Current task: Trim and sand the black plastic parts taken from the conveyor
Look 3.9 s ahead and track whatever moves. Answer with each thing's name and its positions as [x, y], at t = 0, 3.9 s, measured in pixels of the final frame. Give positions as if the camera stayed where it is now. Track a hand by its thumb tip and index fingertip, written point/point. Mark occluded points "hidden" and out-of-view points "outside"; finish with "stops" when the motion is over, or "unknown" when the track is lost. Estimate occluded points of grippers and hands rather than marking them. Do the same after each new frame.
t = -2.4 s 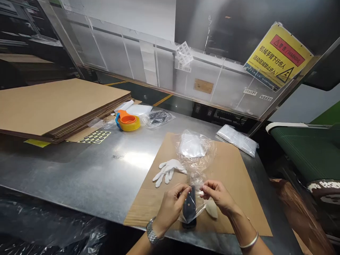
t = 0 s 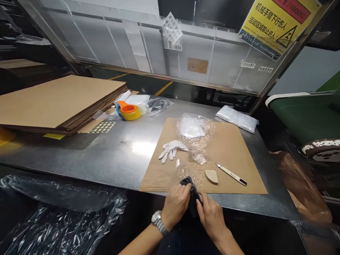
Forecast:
left hand: [188, 192]/[192, 188] [208, 199]/[207, 202]
right hand: [200, 199]/[198, 194] [214, 174]/[214, 165]

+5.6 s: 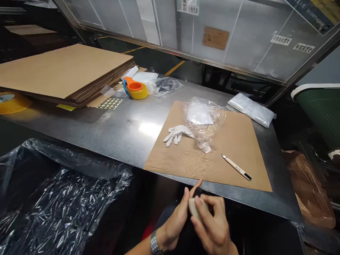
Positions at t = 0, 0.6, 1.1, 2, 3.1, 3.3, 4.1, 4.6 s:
black rectangular plastic housing: [199, 197] [193, 203] [188, 201] [192, 198] [185, 204] [184, 184] [172, 181] [171, 183]
beige wedge-shaped sanding pad: [194, 209] [187, 228] [191, 227] [222, 165] stops
cream utility knife with black end: [237, 167] [237, 167] [237, 167] [237, 167] [237, 167] [234, 164] [185, 227] [183, 231]
left hand: [188, 188]/[203, 182] [194, 182]/[202, 177] [186, 177]/[194, 181] [196, 201]/[201, 195] [190, 180]/[198, 188] [180, 171]/[196, 179] [163, 171]/[181, 174] [161, 171]/[180, 175]
right hand: [202, 212]/[202, 194] [187, 231]/[182, 215] [193, 236]/[189, 221] [202, 195]/[198, 189] [227, 167]/[226, 168] [233, 163]/[234, 160] [179, 217]/[177, 238] [177, 219]/[177, 241]

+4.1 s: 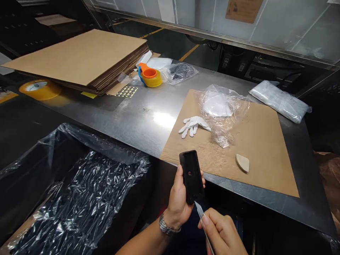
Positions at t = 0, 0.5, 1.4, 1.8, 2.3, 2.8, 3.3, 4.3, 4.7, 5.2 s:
black rectangular plastic housing: [192, 176] [191, 178] [191, 177] [194, 178] [193, 179] [189, 178] [181, 180] [188, 179] [194, 180] [194, 181]
cream utility knife with black end: [205, 225] [202, 228] [202, 226] [206, 227] [204, 227] [205, 227] [203, 224] [218, 209] [222, 213] [223, 216]
left hand: [182, 164]/[201, 170] [180, 165]/[200, 171] [180, 166]/[199, 170] [184, 165]/[202, 171] [183, 167]/[201, 171] [175, 171]/[197, 171] [166, 178]/[187, 170] [175, 171]/[194, 172] [185, 169]/[201, 173] [185, 169]/[202, 174]
right hand: [200, 216]/[197, 234] [198, 217]/[197, 237] [196, 215]/[195, 237] [200, 216]/[199, 238] [198, 220]/[201, 241] [200, 215]/[197, 235] [209, 222]/[202, 211] [220, 215]/[215, 199] [221, 217]/[217, 201] [221, 220]/[218, 203]

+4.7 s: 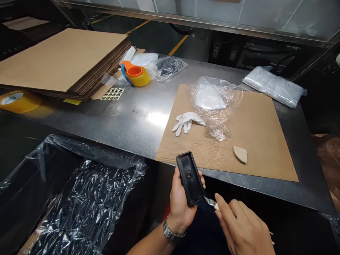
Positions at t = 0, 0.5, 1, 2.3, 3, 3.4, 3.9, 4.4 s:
black rectangular plastic housing: [190, 178] [190, 179] [191, 181] [191, 181] [192, 183] [192, 180] [194, 180] [198, 178]
left hand: [180, 168]/[196, 170] [180, 168]/[198, 171] [179, 168]/[200, 171] [178, 171]/[199, 173] [179, 172]/[200, 174] [181, 168]/[201, 173] [184, 167]/[203, 175] [190, 168]/[204, 174]
right hand: [221, 213]/[216, 196] [221, 215]/[216, 198] [221, 216]/[216, 200] [220, 217]/[216, 200] [221, 217]/[216, 202] [221, 215]/[217, 199] [222, 212]/[220, 210] [215, 203]/[219, 218]

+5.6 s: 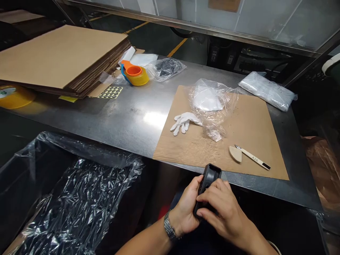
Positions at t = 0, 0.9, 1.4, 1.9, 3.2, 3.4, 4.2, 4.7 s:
black rectangular plastic housing: [207, 190] [208, 204] [209, 206] [207, 193] [223, 198] [223, 198] [223, 200] [224, 201]
left hand: [206, 176]/[211, 185] [205, 182]/[218, 200] [207, 184]/[216, 186] [203, 178]/[216, 185] [213, 216]/[224, 193] [213, 215]/[223, 192] [215, 216]/[223, 196] [212, 217]/[223, 195]
right hand: [199, 207]/[196, 203] [222, 173]/[216, 171] [221, 179]/[223, 195] [215, 193]/[210, 189] [229, 180]/[228, 174] [229, 181]/[229, 174] [231, 184]/[230, 176] [232, 185]/[231, 176]

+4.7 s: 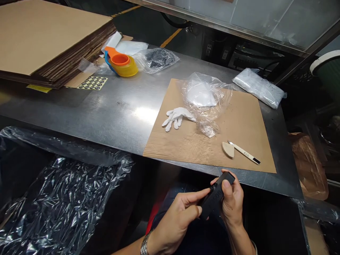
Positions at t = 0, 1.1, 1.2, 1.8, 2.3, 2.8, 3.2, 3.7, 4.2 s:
left hand: [204, 213]/[216, 190] [208, 207]/[215, 191] [207, 204]/[214, 190] [205, 201]/[210, 192] [204, 195]/[212, 192] [206, 200]/[212, 192] [206, 203]/[214, 191] [207, 202]/[212, 192] [207, 197]/[212, 192]
right hand: [224, 181]/[223, 172] [222, 183]/[223, 173] [221, 180]/[222, 173] [217, 178]/[220, 174] [218, 177]/[219, 174] [216, 179]/[220, 174] [217, 179]/[219, 174] [216, 180]/[220, 175] [218, 178]/[219, 174]

